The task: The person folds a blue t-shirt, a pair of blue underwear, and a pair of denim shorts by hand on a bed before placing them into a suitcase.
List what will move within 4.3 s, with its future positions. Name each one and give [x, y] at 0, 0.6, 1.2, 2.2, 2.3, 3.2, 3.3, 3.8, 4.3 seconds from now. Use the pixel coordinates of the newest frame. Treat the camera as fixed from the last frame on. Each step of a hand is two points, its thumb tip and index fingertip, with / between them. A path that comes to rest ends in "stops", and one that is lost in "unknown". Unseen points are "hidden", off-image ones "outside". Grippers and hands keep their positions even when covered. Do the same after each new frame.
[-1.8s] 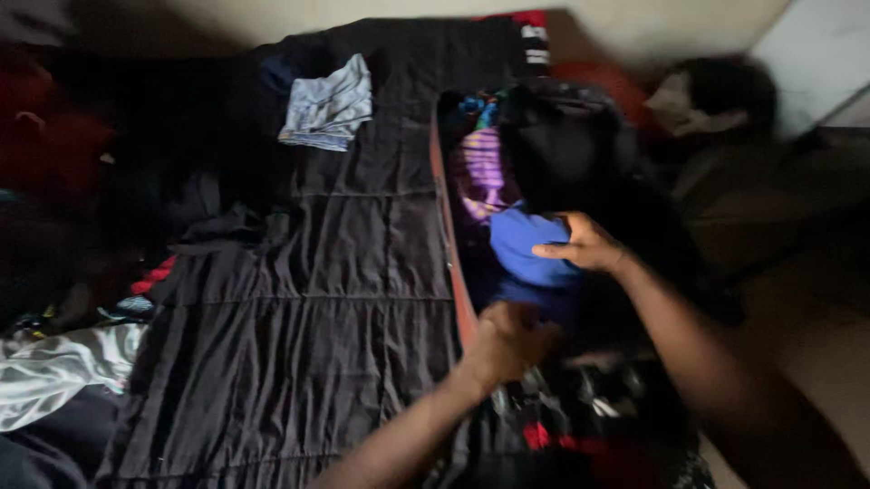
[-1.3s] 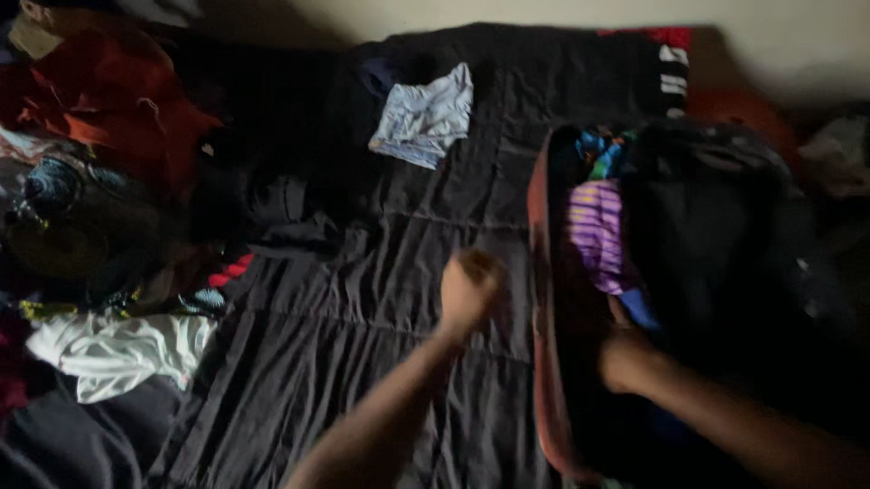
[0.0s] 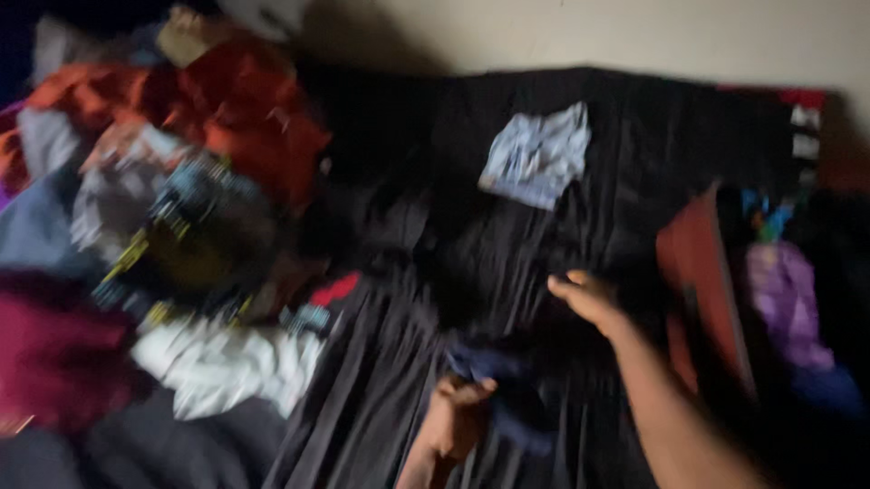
navy blue underwear: [503, 387] outside outside hidden hidden hidden hidden hidden hidden
left hand: [496, 376]/[492, 372] outside outside outside outside outside outside outside outside
right hand: [555, 283]/[577, 265] outside outside outside outside outside outside outside outside

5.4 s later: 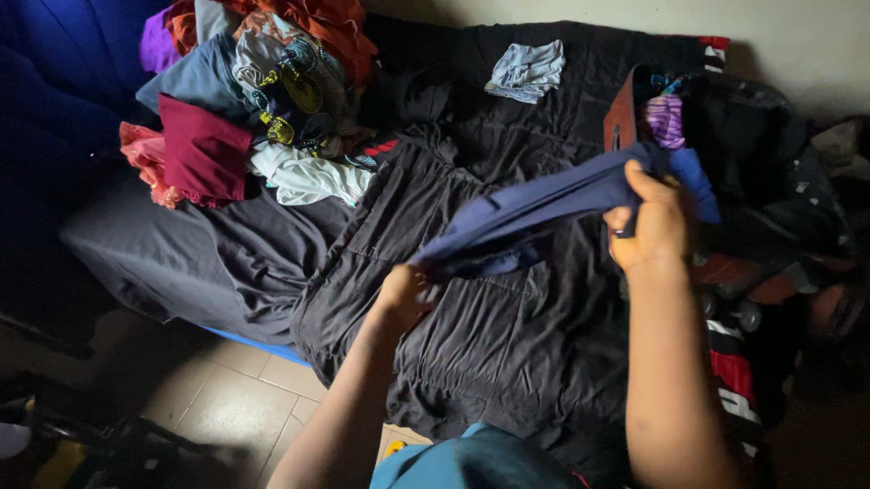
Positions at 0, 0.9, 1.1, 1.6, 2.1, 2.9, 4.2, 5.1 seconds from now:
navy blue underwear: [533, 217] [527, 277] [512, 285] [515, 284] [491, 290] [477, 268] [511, 277] [437, 198]
left hand: [435, 265]/[440, 261] [470, 250]/[485, 251] [456, 233]/[494, 243] [476, 296]/[482, 283] [456, 236]/[481, 254] [509, 180]/[522, 180] [537, 199]/[516, 174] [298, 126]/[303, 135]
right hand: [632, 160]/[636, 166] [582, 214]/[563, 226] [566, 223]/[572, 235] [547, 214]/[526, 232] [536, 236]/[549, 219] [500, 214]/[482, 144] [574, 192]/[557, 169] [547, 168]/[552, 168]

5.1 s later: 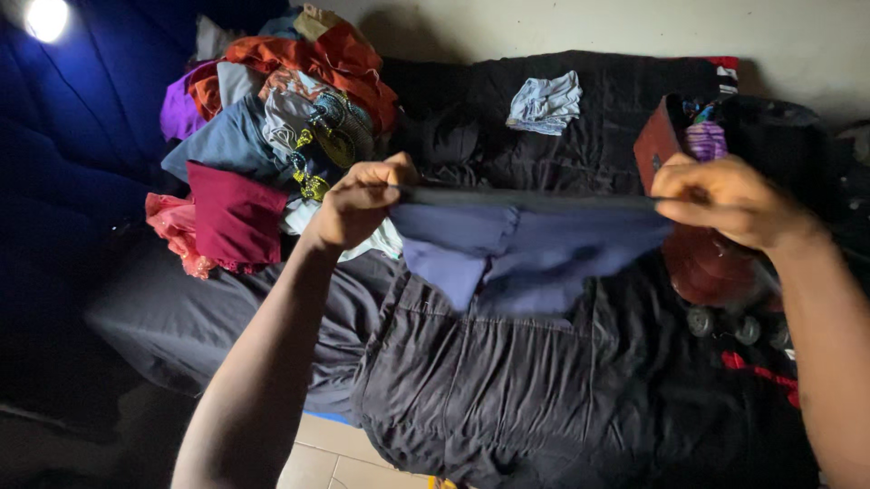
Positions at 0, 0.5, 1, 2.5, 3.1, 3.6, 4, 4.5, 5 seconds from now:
navy blue underwear: [523, 251] [520, 218] [541, 249] [469, 260] [500, 249] [530, 289] [499, 183] [504, 317] [484, 321]
left hand: [391, 198]/[391, 204] [437, 177]/[446, 149] [478, 349]/[470, 329] [455, 324]/[443, 328] [466, 277]/[456, 267] [462, 201]/[463, 207] [463, 196]/[467, 192] [489, 394]/[482, 389] [468, 339]/[444, 346]
right hand: [654, 216]/[656, 213] [619, 169]/[624, 136] [602, 352]/[583, 322] [451, 246]/[449, 231] [549, 273]/[535, 251] [543, 184]/[538, 168] [551, 184]/[550, 170] [563, 369]/[557, 357] [480, 282]/[476, 258]

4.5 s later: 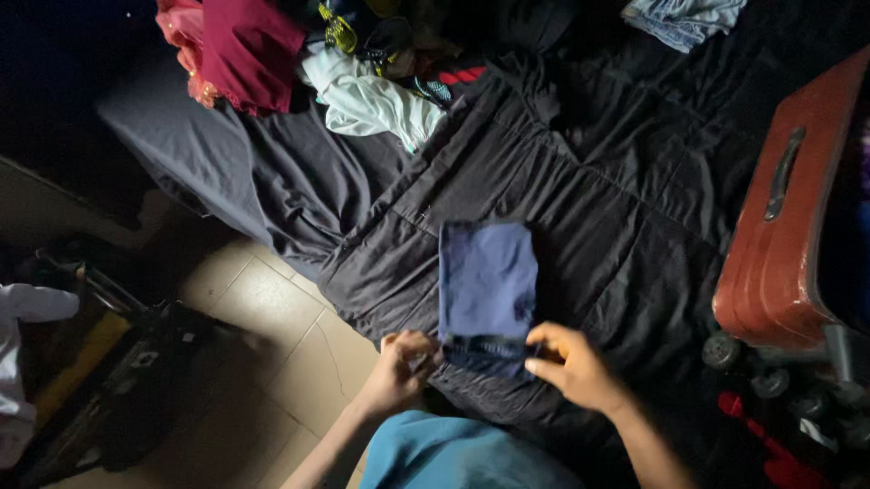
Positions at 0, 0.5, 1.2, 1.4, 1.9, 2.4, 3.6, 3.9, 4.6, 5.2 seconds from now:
navy blue underwear: [487, 292] [473, 275] [476, 288] [473, 319] [476, 297] [731, 279] hidden hidden hidden outside
light blue denim shorts: [684, 19] [684, 19] [684, 19] [684, 19] [684, 19] [684, 19] outside [641, 101] [626, 256] [477, 378]
left hand: [440, 357]/[436, 350] [455, 282]/[429, 279] [450, 320]/[442, 332] [437, 332]/[429, 350] [476, 301]/[476, 312] [697, 249]/[666, 252] [681, 26]/[669, 14] [640, 29]/[649, 54] [531, 148]/[531, 162] [454, 371]/[406, 335]
right hand: [530, 364]/[530, 348] [487, 233]/[494, 204] [519, 321]/[509, 304] [509, 344]/[507, 327] [503, 287]/[512, 264] [753, 270]/[734, 264] [620, 172]/[651, 174] [621, 169]/[646, 170] [748, 272]/[760, 276] [552, 314]/[547, 298]

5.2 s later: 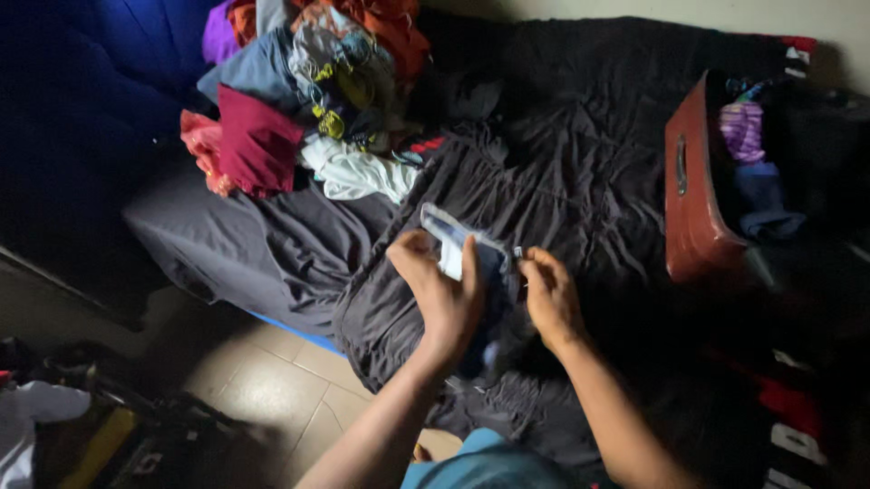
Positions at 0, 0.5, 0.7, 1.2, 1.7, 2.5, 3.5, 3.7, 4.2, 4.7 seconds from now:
light blue denim shorts: [483, 292] [466, 320] [464, 322] [481, 327] [477, 328] [457, 323] [477, 329] [482, 336] [465, 322] [486, 305]
left hand: [465, 240]/[430, 245] [468, 295]/[475, 319] [473, 299]/[470, 310] [452, 289]/[458, 300] [477, 280]/[474, 296] [405, 262]/[416, 267] [482, 300]/[479, 326] [458, 282]/[465, 300] [453, 258]/[436, 241] [460, 269]/[463, 270]
right hand: [528, 261]/[522, 256] [488, 297]/[489, 301] [482, 303]/[489, 310] [536, 285]/[523, 284] [488, 295]/[498, 297] [507, 274]/[500, 284] [504, 296]/[515, 293] [516, 287]/[512, 286] [554, 283]/[563, 264] [543, 242]/[516, 241]

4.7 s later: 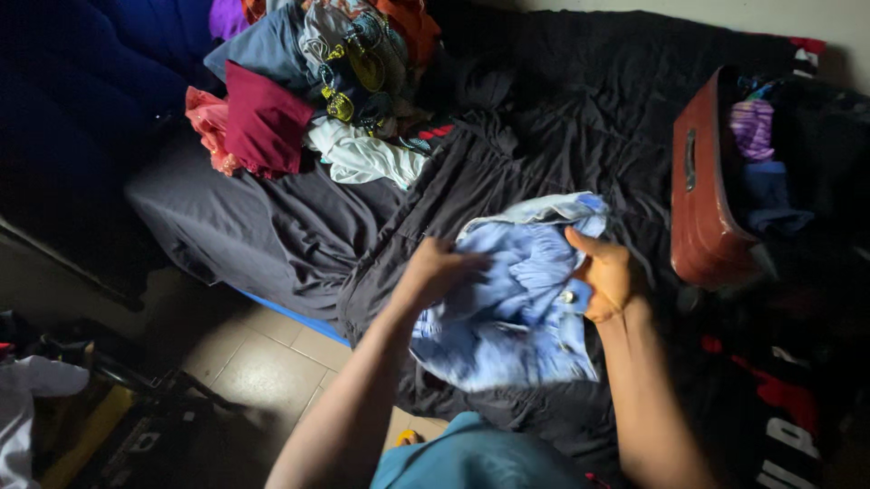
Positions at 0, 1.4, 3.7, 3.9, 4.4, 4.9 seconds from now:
light blue denim shorts: [514, 292] [488, 313] [551, 252] [534, 283] [560, 253] [507, 242]
left hand: [488, 255]/[488, 257] [456, 266]/[489, 269] [459, 284]/[446, 295] [478, 301]/[461, 312] [364, 137]/[383, 143] [403, 251]/[396, 261]
right hand: [574, 232]/[545, 230] [536, 275]/[538, 259] [653, 189]/[652, 182] [601, 250]/[594, 247] [796, 180]/[800, 169] [554, 268]/[556, 255]

